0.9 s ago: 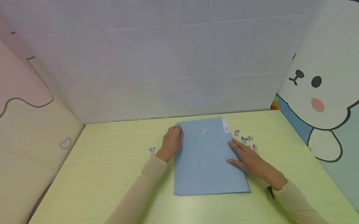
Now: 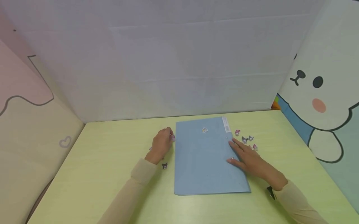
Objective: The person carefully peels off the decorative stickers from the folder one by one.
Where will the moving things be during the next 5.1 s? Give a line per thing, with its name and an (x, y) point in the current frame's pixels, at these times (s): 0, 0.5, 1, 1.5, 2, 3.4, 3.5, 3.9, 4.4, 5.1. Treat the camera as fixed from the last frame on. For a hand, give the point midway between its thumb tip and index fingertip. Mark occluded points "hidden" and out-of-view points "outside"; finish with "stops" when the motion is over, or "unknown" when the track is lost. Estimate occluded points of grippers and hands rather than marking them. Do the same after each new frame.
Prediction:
left hand: (172, 137) (168, 141) (168, 143) (169, 141) (175, 136) (195, 131) (196, 130) (200, 130) (203, 131) (204, 131)

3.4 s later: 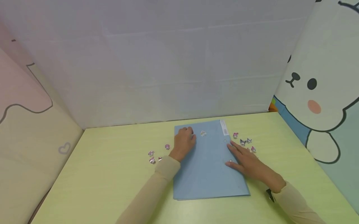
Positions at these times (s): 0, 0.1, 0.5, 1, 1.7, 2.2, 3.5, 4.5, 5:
left hand: (193, 135) (194, 134) (198, 134) (201, 134) (202, 135) (202, 134) (200, 133) (200, 132) (197, 133)

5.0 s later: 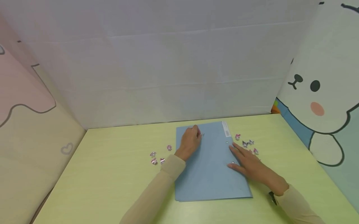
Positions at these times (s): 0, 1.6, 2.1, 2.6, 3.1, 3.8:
white cartoon sticker: (202, 134) (187, 137) (181, 138) (172, 139) (166, 142) (161, 147)
left hand: (199, 135) (184, 138) (178, 139) (170, 140) (164, 141) (159, 145)

